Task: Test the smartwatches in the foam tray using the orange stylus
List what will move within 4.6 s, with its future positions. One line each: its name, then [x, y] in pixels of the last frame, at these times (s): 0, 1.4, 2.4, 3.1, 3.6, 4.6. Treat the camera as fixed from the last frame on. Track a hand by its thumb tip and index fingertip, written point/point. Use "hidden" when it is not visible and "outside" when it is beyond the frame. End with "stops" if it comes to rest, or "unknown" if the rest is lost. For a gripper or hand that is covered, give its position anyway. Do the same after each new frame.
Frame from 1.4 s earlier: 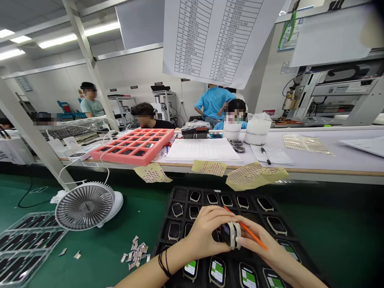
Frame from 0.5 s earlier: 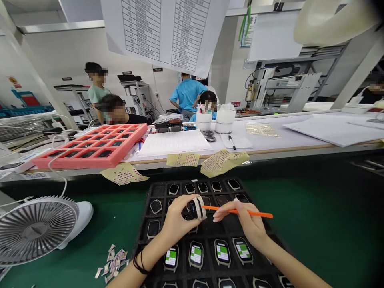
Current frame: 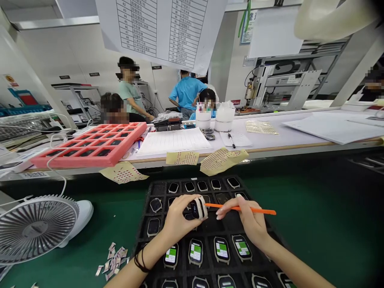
orange stylus: [241, 209] [241, 217] [223, 205] [225, 203] [236, 208] [262, 207]
silver smartwatch: [196, 209] [197, 211] [204, 210] [201, 205] [212, 217] [212, 223]
silver smartwatch: [203, 207] [205, 209] [212, 205] [213, 206] [229, 212] [232, 221]
silver smartwatch: [250, 219] [250, 219] [250, 219] [250, 219] [250, 216] [249, 210]
left hand: [202, 217]/[200, 197] [201, 218]/[202, 199] [210, 219]/[207, 198] [201, 214]/[195, 190] [214, 225]/[214, 209] [153, 251]/[151, 241]
right hand: [238, 196]/[221, 213] [236, 204]/[218, 221] [208, 209]/[223, 209] [216, 202]/[225, 210] [225, 205]/[236, 213] [249, 201]/[243, 203]

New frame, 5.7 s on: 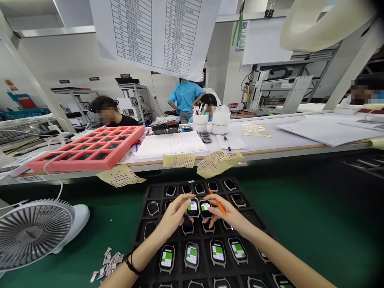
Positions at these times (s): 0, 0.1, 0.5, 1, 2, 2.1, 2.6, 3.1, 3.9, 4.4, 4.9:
left hand: [192, 199]/[195, 198] [193, 202]/[196, 198] [194, 205]/[195, 201] [191, 203]/[194, 201] [194, 214]/[192, 196] [193, 212]/[191, 197] [191, 211]/[191, 197] [191, 207]/[193, 200] [188, 205]/[193, 203] [193, 210]/[193, 200] [191, 206]/[193, 205]
right hand: [207, 207]/[203, 201] [207, 207]/[203, 201] [207, 208]/[203, 203] [206, 208]/[204, 203] [210, 215]/[206, 198] [208, 215]/[205, 198] [209, 209]/[205, 198] [209, 207]/[205, 200] [211, 201]/[207, 202] [209, 208]/[206, 200] [208, 207]/[207, 202]

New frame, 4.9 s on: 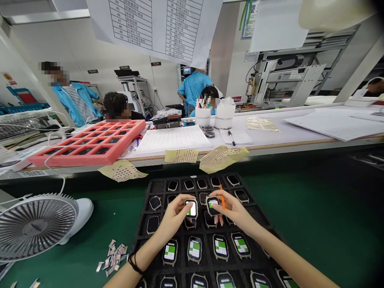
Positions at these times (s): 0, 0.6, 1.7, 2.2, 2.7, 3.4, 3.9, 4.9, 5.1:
orange stylus: [223, 198] [219, 200] [222, 199] [221, 199] [223, 197] [220, 199] [222, 196] [216, 200] [213, 205]
silver smartwatch: [191, 209] [188, 207] [194, 205] [191, 213] [193, 209] [189, 212] [193, 207] [199, 212] [201, 217]
silver smartwatch: [213, 206] [209, 206] [214, 207] [214, 208] [216, 207] [212, 206] [215, 204] [209, 209] [207, 213]
left hand: [194, 202]/[196, 201] [190, 198]/[192, 198] [199, 211]/[196, 195] [194, 203]/[195, 207] [199, 213]/[196, 201] [193, 201]/[194, 206] [200, 212]/[197, 199] [198, 218]/[203, 202] [196, 219]/[207, 204]
right hand: [212, 203]/[210, 198] [211, 206]/[207, 198] [212, 201]/[211, 200] [211, 202]/[210, 202] [213, 199]/[212, 201] [209, 208]/[210, 201] [211, 206]/[212, 198] [211, 199]/[205, 199] [205, 208]/[199, 201]

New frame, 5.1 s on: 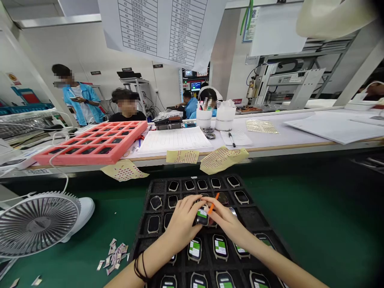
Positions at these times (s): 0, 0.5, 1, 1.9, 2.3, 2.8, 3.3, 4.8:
orange stylus: [213, 205] [215, 214] [215, 211] [246, 207] [248, 211] [247, 209] [242, 212] [245, 211]
silver smartwatch: [202, 216] [202, 220] [203, 220] [198, 214] [197, 213] [197, 212] [198, 213] [195, 212]
left hand: [197, 219]/[208, 203] [205, 225]/[208, 207] [203, 223]/[211, 207] [205, 224]/[202, 202] [205, 224]/[201, 201] [203, 222]/[201, 200] [202, 222]/[201, 201] [201, 219]/[199, 198]
right hand: [206, 207]/[199, 201] [210, 221]/[198, 208] [211, 226]/[201, 207] [254, 202]/[234, 212] [253, 208]/[235, 219] [243, 207]/[231, 216] [241, 208]/[227, 217] [243, 207]/[228, 217]

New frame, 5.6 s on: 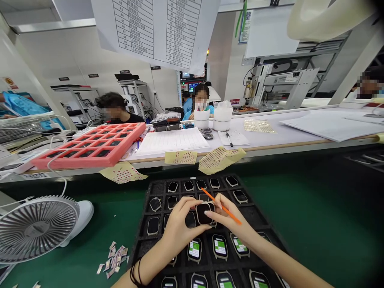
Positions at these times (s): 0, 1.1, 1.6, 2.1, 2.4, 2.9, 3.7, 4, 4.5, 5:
orange stylus: [221, 206] [257, 210] [280, 229] [261, 197] [204, 213] [196, 208] [203, 200] stops
black foam tray: [207, 233] [207, 233] [208, 236] [203, 215] stops
silver smartwatch: [203, 214] [146, 255] [150, 224] stops
silver smartwatch: [212, 210] [249, 214] [239, 195] stops
silver smartwatch: [172, 260] [172, 260] [172, 260] [172, 260] [172, 228] [174, 227] [177, 201] stops
silver smartwatch: [194, 249] [194, 249] [194, 249] [194, 249] [188, 238] [186, 235] [181, 206] [176, 204] [170, 202] [169, 200]
left hand: [207, 225]/[204, 204] [143, 264]/[148, 245] unknown
right hand: [207, 210]/[222, 211] [246, 213]/[259, 218] [266, 224]/[279, 234] [248, 198]/[258, 205] [201, 222]/[203, 227] [191, 211]/[186, 211] [192, 203]/[190, 198] stops

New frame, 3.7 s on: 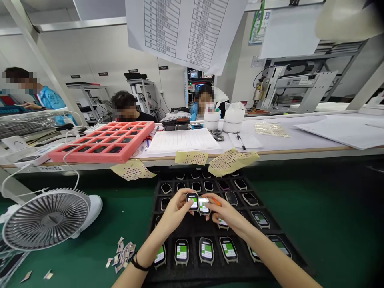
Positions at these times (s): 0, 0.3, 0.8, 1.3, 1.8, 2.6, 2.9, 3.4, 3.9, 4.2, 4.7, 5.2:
orange stylus: [215, 202] [216, 201] [216, 203] [218, 201] [222, 192] [220, 194] [222, 194] stops
silver smartwatch: [205, 206] [206, 207] [204, 206] [207, 206] [211, 201] [208, 200] [210, 201] [210, 201] [210, 203] [212, 203] [213, 197] [212, 197]
left hand: [195, 198]/[195, 193] [192, 196]/[194, 193] [193, 198]/[195, 194] [191, 196]/[195, 194] [198, 214]/[194, 191] [195, 202]/[195, 191] [195, 202]/[195, 191] [193, 199]/[195, 191] [193, 198]/[196, 193] [191, 196]/[195, 196] [195, 200]/[195, 193] [198, 203]/[197, 195]
right hand: [203, 203]/[200, 199] [204, 204]/[202, 199] [206, 204]/[202, 197] [206, 204]/[204, 198] [211, 211]/[208, 193] [211, 203]/[207, 193] [211, 201]/[208, 193] [212, 200]/[208, 193] [211, 199]/[208, 194] [212, 201]/[209, 194] [215, 199]/[211, 189] [214, 201]/[210, 190]

